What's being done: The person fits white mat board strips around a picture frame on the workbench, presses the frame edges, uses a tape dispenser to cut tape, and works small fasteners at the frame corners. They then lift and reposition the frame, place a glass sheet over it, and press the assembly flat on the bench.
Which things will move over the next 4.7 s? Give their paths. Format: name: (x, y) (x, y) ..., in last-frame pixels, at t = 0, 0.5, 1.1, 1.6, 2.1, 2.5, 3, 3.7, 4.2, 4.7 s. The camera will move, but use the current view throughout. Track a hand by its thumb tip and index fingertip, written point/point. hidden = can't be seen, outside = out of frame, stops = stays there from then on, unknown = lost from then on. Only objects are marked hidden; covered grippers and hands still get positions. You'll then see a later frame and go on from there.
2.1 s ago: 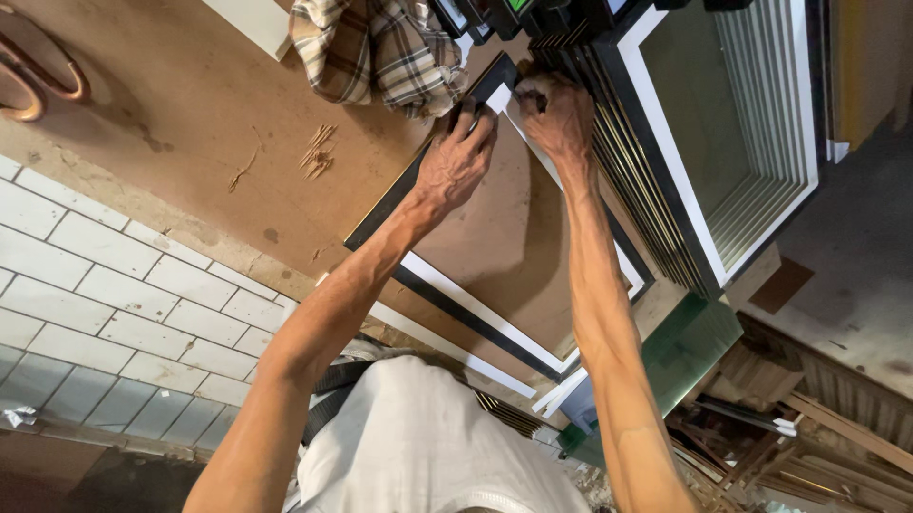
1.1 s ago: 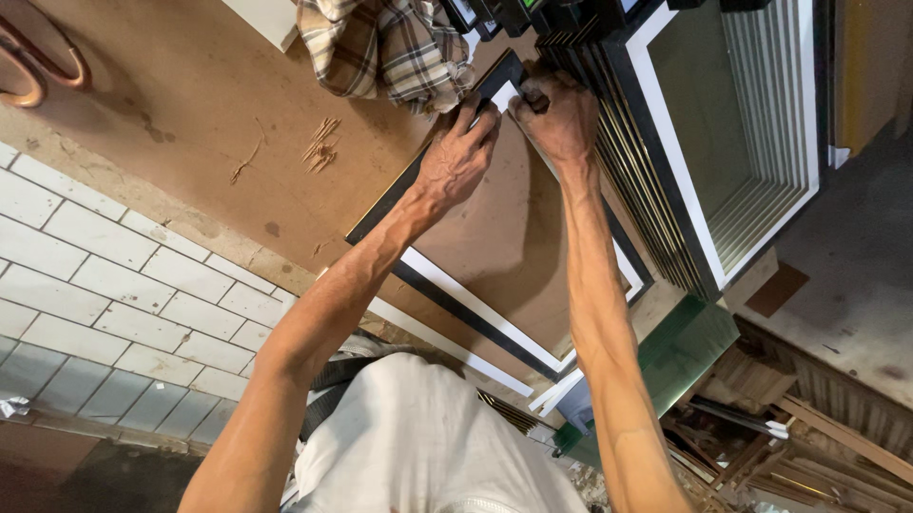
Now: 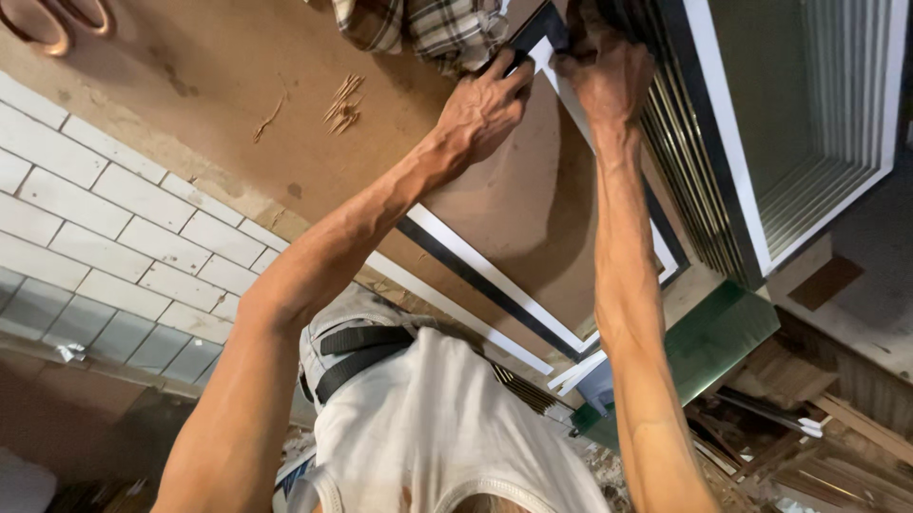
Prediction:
left hand: (506, 102)/(516, 85) (504, 115)/(516, 95) (501, 108)/(513, 87) (546, 88)/(549, 48) (542, 83)/(557, 42) (527, 80)/(536, 40) (484, 109)/(499, 73) (373, 167)/(404, 142) (371, 163)/(396, 143) (371, 161)/(390, 137)
right hand: (559, 50)/(578, 32) (564, 105)/(559, 68) (552, 104)/(542, 52) (547, 62)/(563, 55) (490, 62)/(503, 46) (589, 195)/(590, 180) (504, 402)/(519, 393) (603, 399)/(606, 391) (597, 394)/(602, 386) (585, 389)/(586, 389)

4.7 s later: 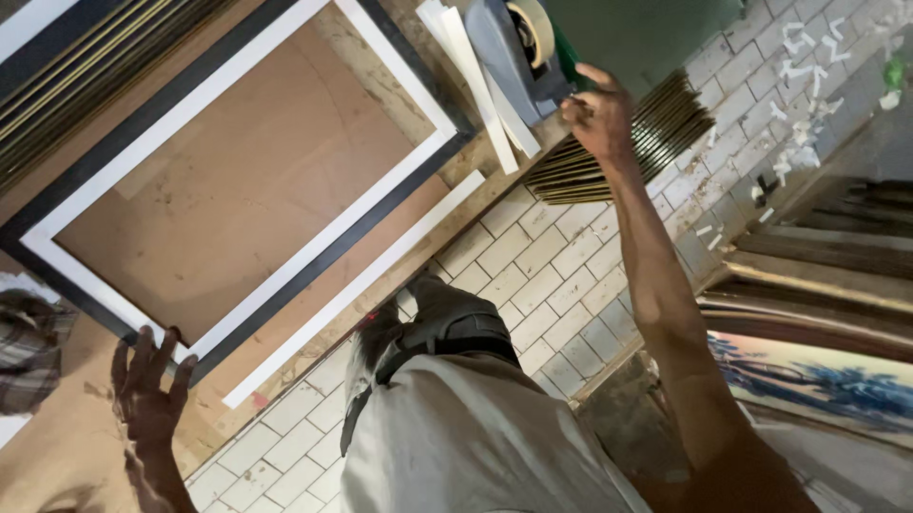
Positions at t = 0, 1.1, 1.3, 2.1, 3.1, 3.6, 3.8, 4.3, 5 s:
piece of clear tape: (569, 94) (344, 305) (289, 312) (250, 335) (249, 333) hidden hidden hidden hidden
left hand: (193, 357)/(174, 340) (189, 335)/(187, 327) (184, 338)/(183, 328) (168, 346)/(163, 336) (221, 347)/(198, 325) (211, 356)/(180, 332) (220, 346)/(189, 323) (240, 324)/(204, 295) (227, 371)/(185, 307)
right hand: (567, 97)/(569, 95) (332, 331)/(360, 275) (278, 346)/(303, 287) (240, 352)/(255, 324) (242, 347)/(257, 319) (328, 388)/(351, 357) (333, 397)/(349, 370) (352, 398)/(364, 375) (444, 288)/(449, 268)

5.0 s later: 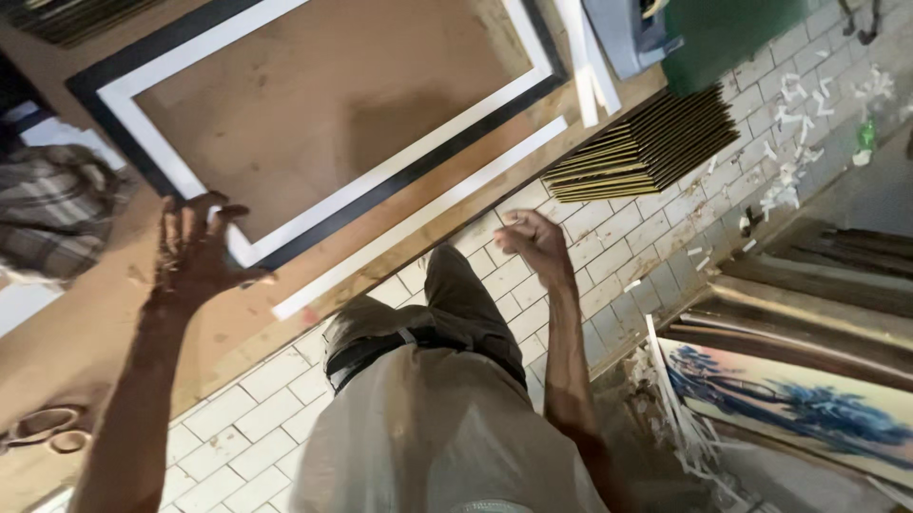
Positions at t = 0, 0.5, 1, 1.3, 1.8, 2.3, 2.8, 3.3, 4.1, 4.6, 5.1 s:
black picture frame with white mat border: (331, 103) (336, 83) (354, 99) (373, 4) outside outside outside outside outside stops
left hand: (271, 286)/(240, 210) (284, 259)/(239, 207) (195, 205)/(205, 224) (165, 181)/(164, 192) outside outside (68, 55)/outside (82, 62)/outside (201, 124)/(156, 134) (442, 193)/(434, 181) (523, 233)/(520, 224)
right hand: (502, 234)/(505, 217) (529, 83)/(545, 53) (541, 26)/(548, 24) outside outside outside outside outside outside (529, 251)/(529, 233) (610, 223)/(606, 213)

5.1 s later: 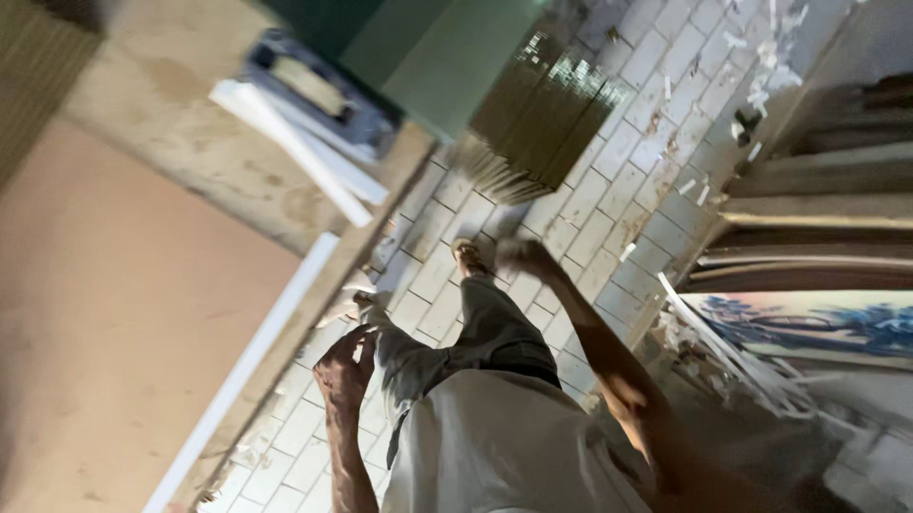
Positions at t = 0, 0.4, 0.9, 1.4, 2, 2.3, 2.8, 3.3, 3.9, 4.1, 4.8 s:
plain black picture frame: hidden (594, 136) (597, 136) (615, 207) (161, 332) (134, 320) (109, 305) stops
clear glass sheet: hidden hidden hidden hidden hidden hidden hidden outside outside outside (203, 199)
left hand: (372, 335)/(367, 326) (456, 373)/(452, 354) (466, 339)/(459, 323) (526, 317)/(518, 277) (240, 405)/(248, 380) (193, 375)/(215, 346) (223, 399)/(240, 388) (279, 324)/(288, 317) (226, 341)/(238, 338) (230, 328)/(243, 320) outside
right hand: (498, 258)/(497, 244) (553, 165)/(566, 160) (557, 167)/(558, 163) (579, 222)/(591, 204) (322, 354)/(280, 337) (280, 299)/(247, 293) (449, 125)/(460, 108) (510, 77)/(517, 74) (546, 47)/(537, 49) (548, 17)/(542, 29) outside/(529, 17)

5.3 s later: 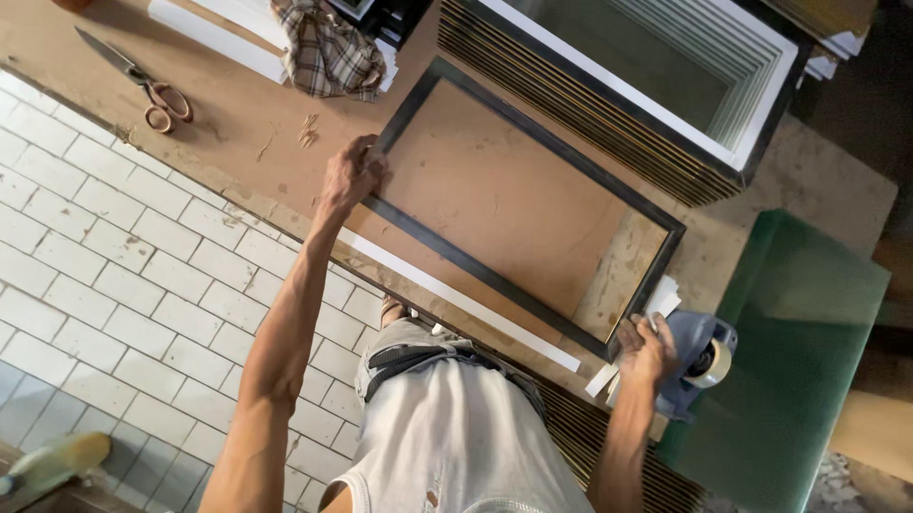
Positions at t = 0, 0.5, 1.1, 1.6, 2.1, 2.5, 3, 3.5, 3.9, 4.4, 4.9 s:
clear glass sheet: (514, 214) (518, 210) (515, 205) (508, 205) (513, 195) stops
brown plaid cloth: (328, 51) (328, 51) (328, 51) (328, 51) (328, 51) (328, 51) (333, 41) (429, 181) (556, 254) (440, 89) (535, 153)
left hand: (382, 160)/(375, 134) (408, 168)/(388, 136) (406, 182)/(383, 140) (402, 176)/(381, 143) (401, 178)/(379, 141) (404, 182)/(380, 142) (346, 83)/(320, 36) (408, 247)/(414, 225) (390, 154)/(382, 135) (395, 164)/(390, 134) (391, 153)/(392, 118)
right hand: (643, 326)/(657, 315) (628, 308)/(642, 295) (618, 302)/(636, 288) (606, 308)/(633, 293) (589, 336)/(616, 305) (595, 342)/(618, 309) (573, 310)/(590, 289) (452, 216)/(464, 200) (524, 267)/(552, 254) (413, 129)/(418, 93) (459, 103)/(464, 79)

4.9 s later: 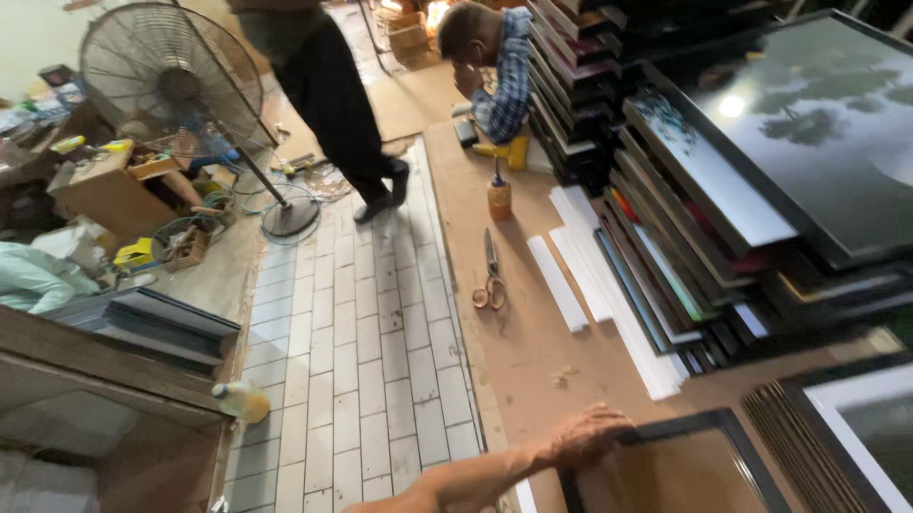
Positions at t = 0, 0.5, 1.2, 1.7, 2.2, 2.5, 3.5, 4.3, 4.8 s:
brown plaid cloth: outside outside (581, 463) outside outside outside outside outside hidden
left hand: (619, 447)/(642, 423) (603, 446)/(620, 423) (588, 426)/(604, 401) (614, 445)/(623, 417) (613, 449)/(621, 416) (612, 450)/(622, 420) (636, 488)/(642, 438) (609, 429)/(614, 393) outside/(609, 508)
right hand: (727, 458)/(750, 441) outside (553, 479)/(582, 458) outside outside outside outside (534, 495)/(577, 461) outside

